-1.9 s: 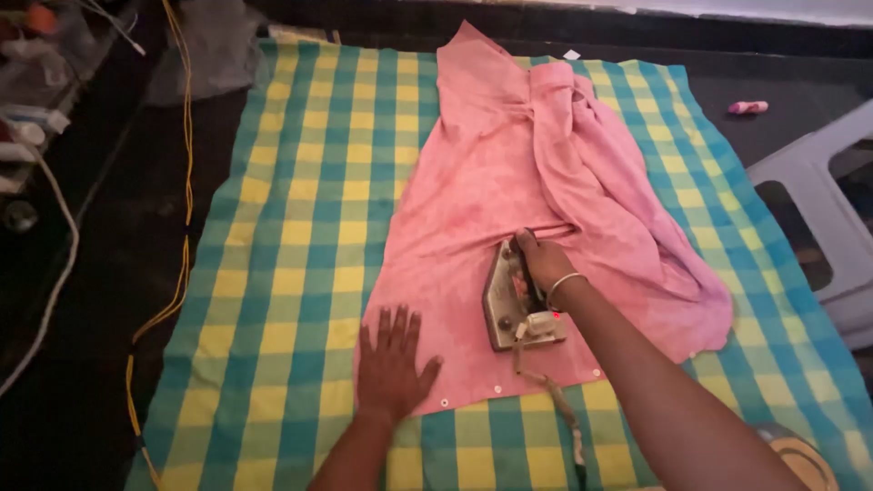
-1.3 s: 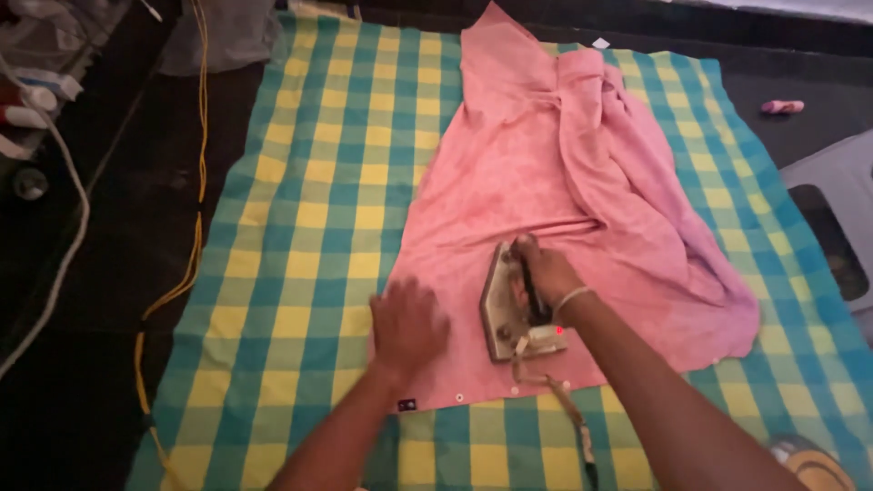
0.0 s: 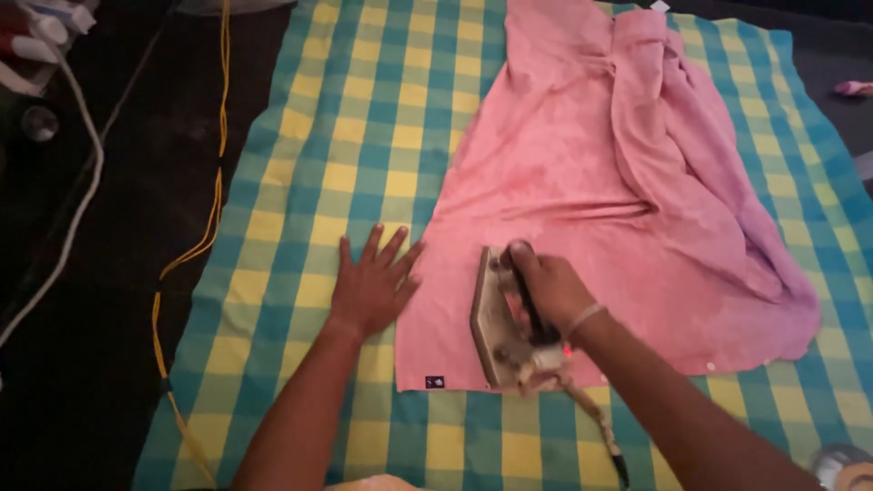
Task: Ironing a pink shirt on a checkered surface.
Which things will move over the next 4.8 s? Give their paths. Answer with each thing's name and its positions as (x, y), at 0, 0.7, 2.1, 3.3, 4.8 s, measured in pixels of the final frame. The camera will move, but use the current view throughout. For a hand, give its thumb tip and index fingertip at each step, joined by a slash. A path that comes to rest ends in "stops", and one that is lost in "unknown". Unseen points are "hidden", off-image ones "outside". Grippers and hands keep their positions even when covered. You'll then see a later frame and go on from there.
metal clothes iron with black handle: (516, 321) (568, 336) (447, 309) (417, 357) (535, 286)
left hand: (418, 279)/(419, 240) (412, 276)/(418, 242) (380, 334)/(380, 311) (347, 314)/(365, 279) (433, 223)/(415, 215)
right hand: (517, 244)/(511, 292) (550, 293)/(563, 319) (448, 229)/(442, 272) (414, 278)/(408, 323) (559, 213)/(547, 265)

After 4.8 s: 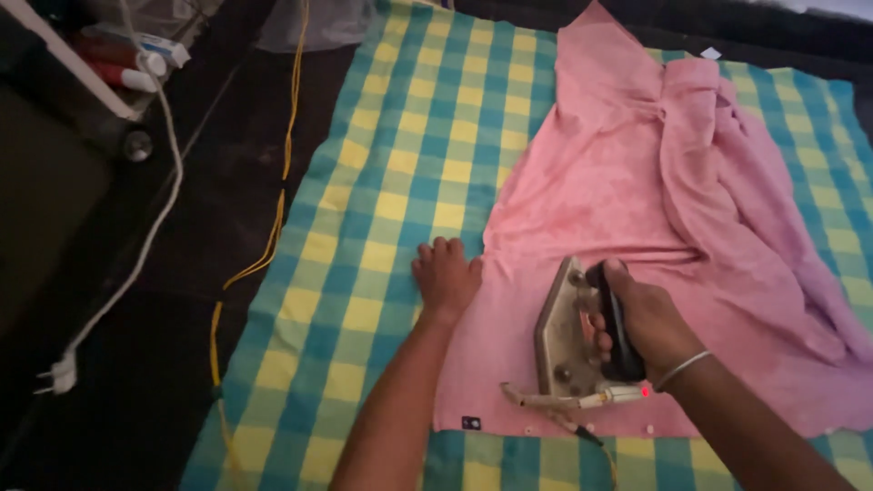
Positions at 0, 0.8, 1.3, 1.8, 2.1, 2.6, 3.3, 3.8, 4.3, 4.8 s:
metal clothes iron with black handle: (587, 334) (549, 311) (503, 328) (489, 316) (483, 316) (468, 333) (459, 368) (456, 367) (459, 378) (459, 375)
left hand: (478, 259)/(460, 250) (472, 250)/(464, 245) (440, 317)/(433, 310) (416, 342)/(421, 333) (408, 330)/(411, 323) (401, 320)/(403, 314) (390, 316)/(391, 309) (390, 314)/(391, 307) (391, 313)/(394, 305) (398, 314)/(398, 307)
right hand: (614, 261)/(599, 313) (563, 240)/(557, 291) (509, 244)/(505, 296) (490, 237)/(485, 281) (484, 236)/(482, 284) (473, 246)/(468, 290) (461, 278)/(458, 329) (460, 277)/(459, 330) (464, 289)/(459, 338) (466, 287)/(462, 337)

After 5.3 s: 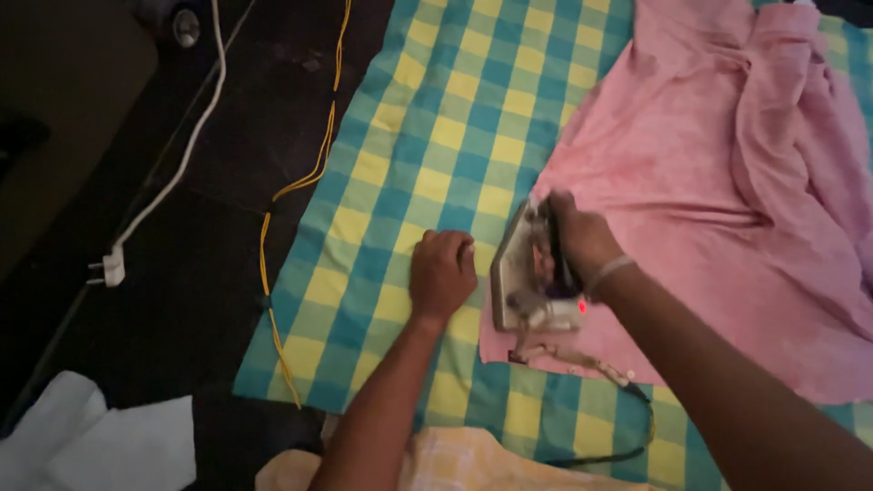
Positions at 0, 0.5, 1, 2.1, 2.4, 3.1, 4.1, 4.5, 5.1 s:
metal clothes iron with black handle: (533, 271) (560, 269) (588, 293) (621, 286) (636, 268) (663, 301) (686, 265) (699, 286) (675, 288)
left hand: (471, 248)/(469, 243) (493, 275)/(513, 242) (520, 259)/(529, 234) (553, 277)/(553, 231) (562, 282)/(557, 234) (565, 291)/(555, 233) (595, 273)/(593, 225) (600, 276)/(599, 224) (600, 275)/(589, 228)
right hand: (564, 190)/(546, 241) (587, 188)/(571, 236) (611, 210)/(585, 247) (644, 218)/(617, 249) (664, 197)/(637, 228) (698, 226)/(664, 256) (706, 200)/(679, 234) (719, 212)/(690, 242) (724, 215)/(693, 248)

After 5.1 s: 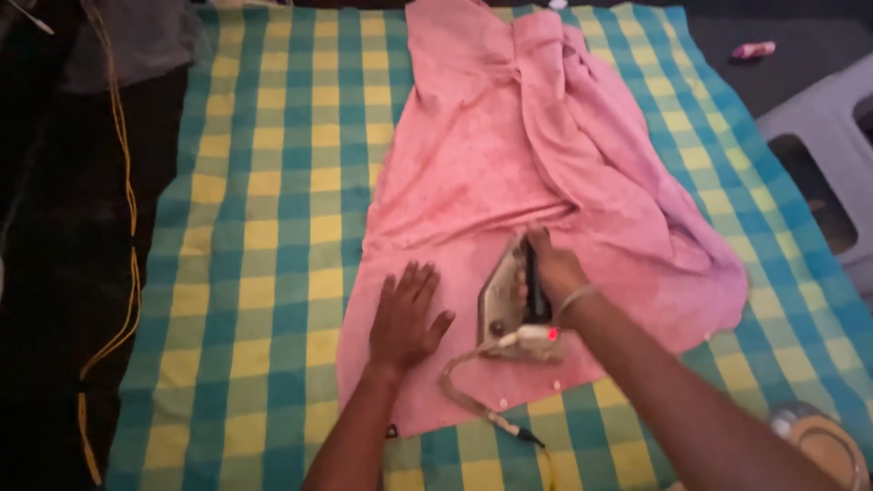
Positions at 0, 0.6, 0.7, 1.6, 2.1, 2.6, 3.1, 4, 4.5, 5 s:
metal clothes iron with black handle: (518, 306) (532, 277) (512, 283) (516, 272) (526, 278) (514, 286) (543, 292) (532, 335) (559, 334) (564, 340)
left hand: (456, 315)/(434, 273) (445, 304)/(425, 271) (444, 304)/(419, 266) (416, 299)/(403, 269) (425, 301)/(406, 267) (421, 297)/(399, 265) (417, 291)/(415, 271) (407, 336)/(396, 296) (425, 353)/(410, 305) (419, 351)/(409, 306)
right hand: (531, 225)/(521, 263) (607, 232)/(573, 228) (585, 233)/(550, 232) (463, 253)/(495, 249) (486, 248)/(520, 248) (458, 239)/(499, 258) (512, 249)/(541, 264) (530, 329)/(547, 310) (564, 318)/(583, 311) (576, 324)/(593, 313)

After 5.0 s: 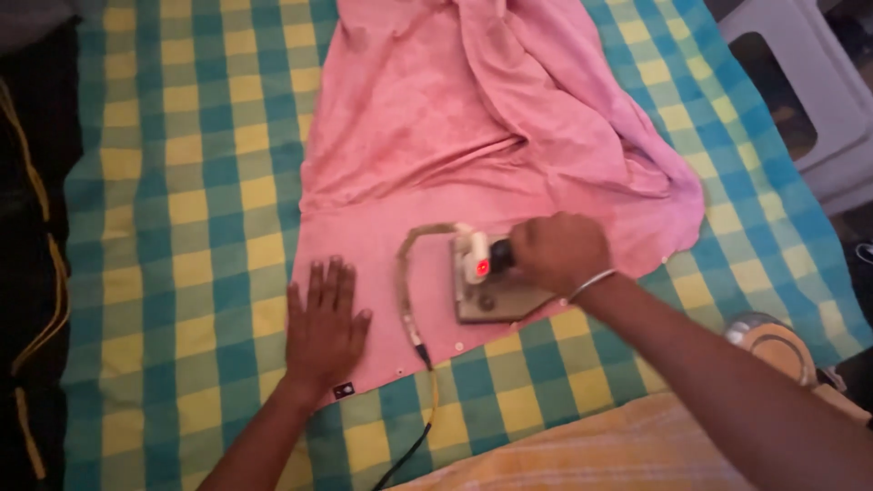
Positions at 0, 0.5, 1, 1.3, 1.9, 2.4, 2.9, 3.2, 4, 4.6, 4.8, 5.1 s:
metal clothes iron with black handle: (507, 276) (529, 268) (508, 275) (577, 257) (477, 279) (596, 251) (464, 286) (507, 268) (505, 266) (530, 263) (599, 244) (606, 245)
right hand: (518, 257)/(534, 243) (533, 267)/(553, 238) (512, 237)/(529, 247) (584, 254)/(602, 226) (483, 235)/(501, 252) (618, 202)/(629, 216) (457, 241)/(479, 255) (505, 240)/(521, 242) (502, 227)/(522, 237) (523, 228)/(539, 234) (609, 218)/(625, 212) (628, 197)/(638, 212)

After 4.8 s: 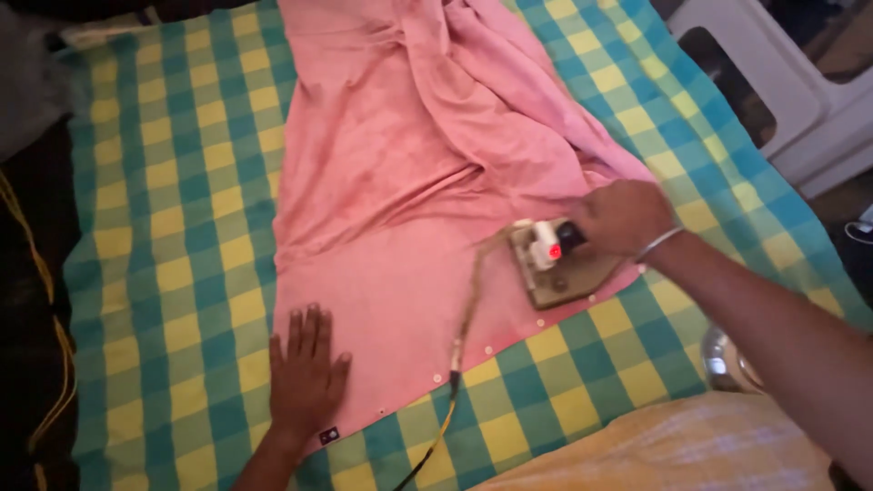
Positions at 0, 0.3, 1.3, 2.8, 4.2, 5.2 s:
metal clothes iron with black handle: (572, 258) (581, 257) (514, 280) (556, 215) (454, 209) (497, 220)
left hand: (345, 354)/(323, 310) (344, 355)/(322, 311) (342, 354)/(323, 311) (496, 150)/(493, 136) (410, 153)/(413, 159) (335, 286)/(294, 256)
right hand: (577, 231)/(593, 223) (594, 207)/(608, 220) (509, 239)/(529, 246) (576, 156)/(588, 193) (448, 153)/(472, 175) (497, 216)/(510, 182)

